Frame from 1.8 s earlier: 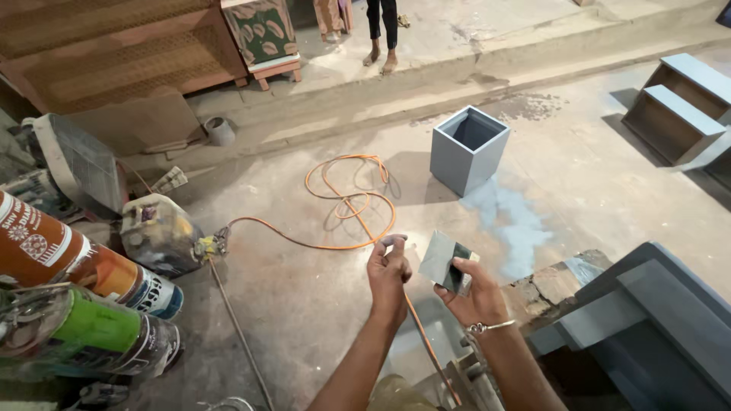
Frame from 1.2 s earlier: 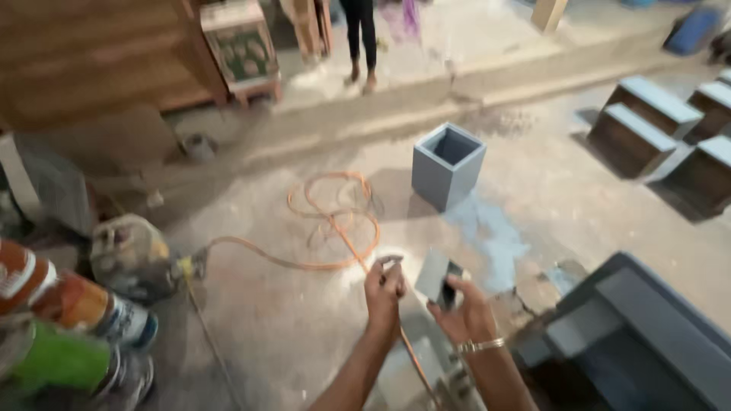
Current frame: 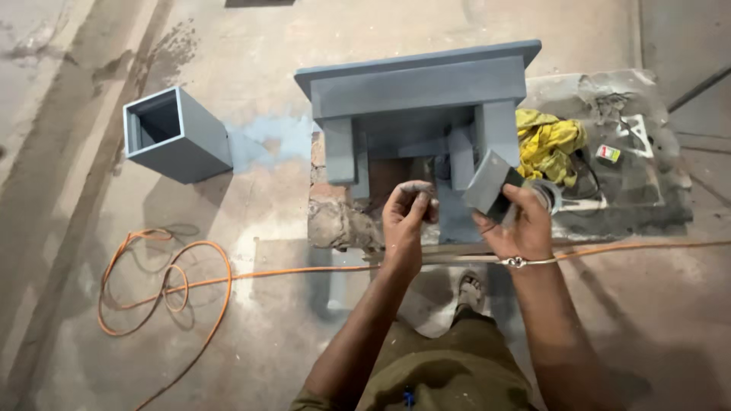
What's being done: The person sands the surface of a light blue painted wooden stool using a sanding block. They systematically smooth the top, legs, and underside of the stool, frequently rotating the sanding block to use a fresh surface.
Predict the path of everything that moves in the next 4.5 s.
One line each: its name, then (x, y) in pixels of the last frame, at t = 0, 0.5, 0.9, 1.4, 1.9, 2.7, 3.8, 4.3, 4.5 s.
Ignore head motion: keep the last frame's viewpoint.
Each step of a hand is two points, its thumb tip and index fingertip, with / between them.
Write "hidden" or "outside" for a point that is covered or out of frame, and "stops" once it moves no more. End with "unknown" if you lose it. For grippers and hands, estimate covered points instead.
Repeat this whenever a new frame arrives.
flat putty scraper card: (493, 186) (547, 119) (555, 129) (551, 134) (550, 125) (521, 93) (480, 103) (480, 106) (486, 105)
left hand: (424, 191)/(427, 188) (463, 134)/(460, 126) (509, 110)/(512, 104) (465, 120)/(455, 112) (433, 114)/(442, 126) (511, 109)/(515, 97) (472, 105)/(473, 95) (471, 107)/(472, 98) (476, 106)/(478, 99)
right hand: (510, 185)/(499, 174) (564, 118)/(544, 108) (571, 127)/(555, 119) (565, 134)/(551, 130) (567, 125)/(549, 119) (575, 82)/(572, 44) (534, 73)/(537, 35) (534, 81)/(537, 37) (550, 92)/(539, 51)

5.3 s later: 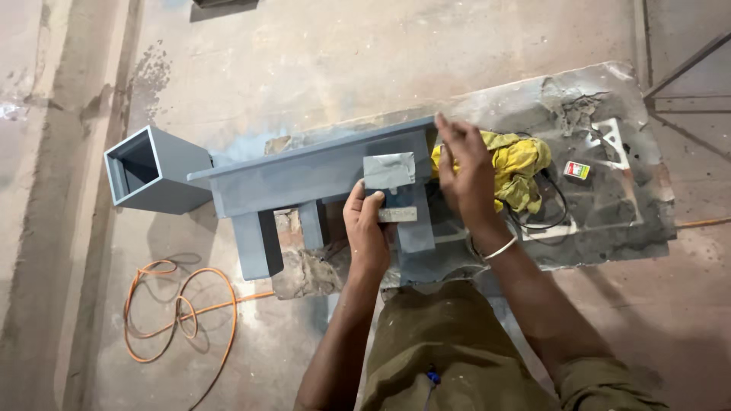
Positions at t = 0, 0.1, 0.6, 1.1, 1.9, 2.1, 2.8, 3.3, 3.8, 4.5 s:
flat putty scraper card: (391, 187) (388, 189) (391, 193) (426, 233) (399, 190) (425, 166) (444, 161) (453, 159) (446, 150) (387, 195)
light blue wooden stool: (322, 186) (322, 186) (322, 186) (322, 186) (322, 186) (322, 186) (362, 173) (346, 179) (321, 160) (363, 198)
left hand: (380, 191)/(385, 178) (378, 194)/(383, 180) (380, 198)/(386, 183) (404, 228)/(424, 205) (384, 214)/(394, 216) (375, 196)/(384, 197) (398, 159)/(420, 167) (365, 152)/(401, 153) (253, 179)/(306, 135) (275, 208)/(322, 185)
right hand: (446, 151)/(436, 119) (447, 157)/(434, 125) (444, 156)/(443, 121) (453, 220)/(425, 194) (425, 208)/(419, 211) (438, 178)/(424, 165) (455, 168)/(438, 154) (466, 163)/(447, 151) (456, 157)/(442, 140) (392, 202)/(386, 188)

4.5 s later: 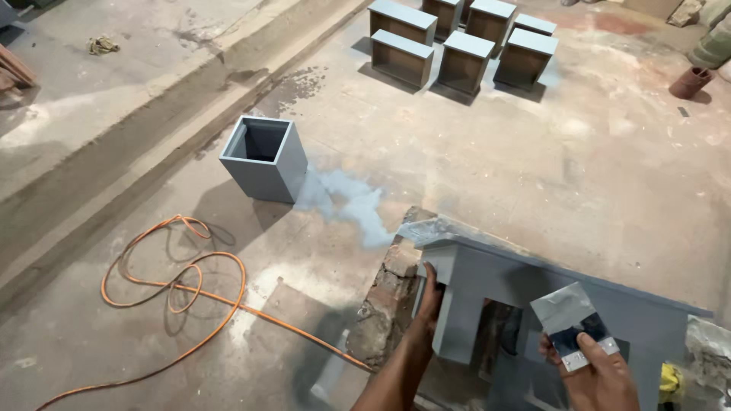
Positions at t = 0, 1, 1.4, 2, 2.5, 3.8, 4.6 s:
flat putty scraper card: (573, 326) (451, 306) (448, 331) (478, 336) (587, 408) (649, 372) (695, 370)
light blue wooden stool: (548, 314) (518, 284) (514, 281) (523, 285) (524, 290) (532, 283) (533, 281)
left hand: (428, 263)/(479, 272) (407, 288)/(450, 295) (401, 287)/(445, 296) (405, 296)/(446, 302) (404, 285)/(434, 287) (533, 318)/(533, 313) (529, 329)/(530, 324)
right hand: (585, 337)/(568, 318) (468, 320)/(442, 301) (464, 347)/(445, 321) (484, 366)/(477, 338) outside/(597, 396) (648, 395)/(653, 373) (706, 378)/(697, 359)

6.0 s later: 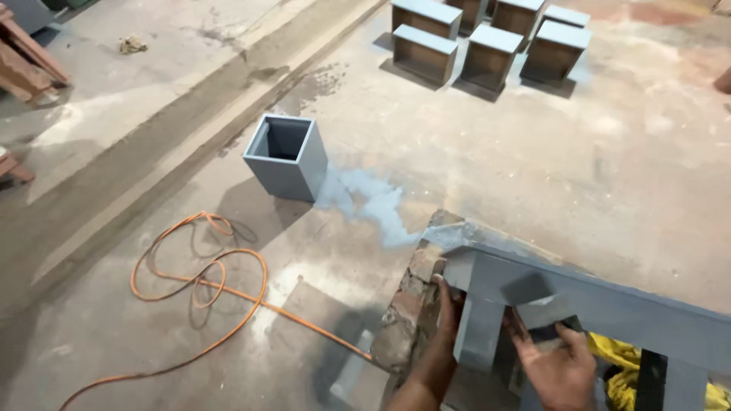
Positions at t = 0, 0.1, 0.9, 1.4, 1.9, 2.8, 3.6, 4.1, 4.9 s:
flat putty scraper card: (551, 319) (549, 323) (672, 343) outside (537, 325) (550, 295) (627, 316) (677, 330) (500, 313)
light blue wooden stool: (583, 320) (585, 327) (536, 286) (545, 285) (551, 284) (524, 285) (518, 269) (525, 294) (497, 283)
left hand: (439, 277)/(485, 276) (442, 274)/(488, 276) (551, 271)/(574, 279) (605, 287)/(600, 284) (502, 319)/(515, 319) (433, 261)/(467, 263) (486, 244)/(526, 250) (529, 294)/(546, 292) (430, 300)/(467, 321)
right hand: (561, 326)/(544, 300) (562, 328)/(548, 303) (679, 352)/(668, 322) outside (548, 330)/(532, 302) (552, 298)/(552, 274) (658, 349)/(640, 331) (690, 348)/(664, 333) (500, 318)/(496, 302)

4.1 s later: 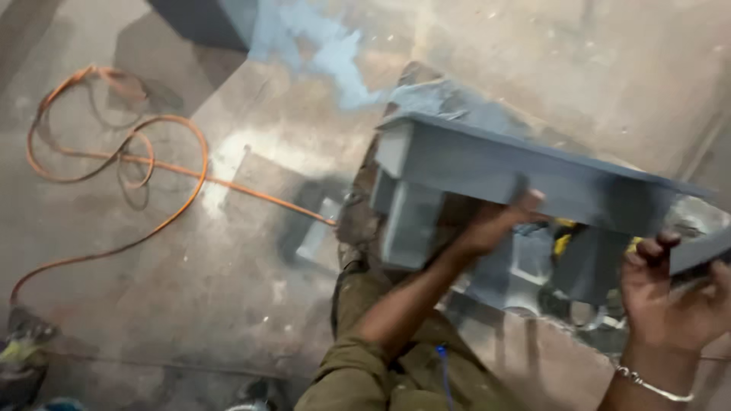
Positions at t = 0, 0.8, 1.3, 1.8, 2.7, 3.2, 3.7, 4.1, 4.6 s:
flat putty scraper card: (700, 256) (515, 247) (478, 294) (507, 305) (647, 360) (636, 358) (370, 299) (392, 266) (504, 312)
light blue wooden stool: (525, 200) (498, 189) (523, 199) (542, 203) stops
small round tin can: (574, 309) (574, 309) (574, 309) (574, 309) (593, 298) (568, 305) (362, 266) (355, 248) (468, 273)
left hand: (534, 204)/(549, 197) (408, 206)/(446, 223) (411, 229)/(426, 230) (439, 260)/(439, 275) (583, 320)/(608, 283) (566, 329)/(588, 286) (360, 316)/(357, 252) (354, 276)/(357, 219) (465, 297)/(480, 252)
right hand: (708, 276)/(683, 257) (514, 254)/(510, 232) (483, 307)/(476, 295) (512, 314)/(508, 302) (649, 366)/(648, 349) (635, 368)/(634, 354) (383, 303)/(377, 291) (397, 270)/(389, 260) (518, 321)/(510, 311)

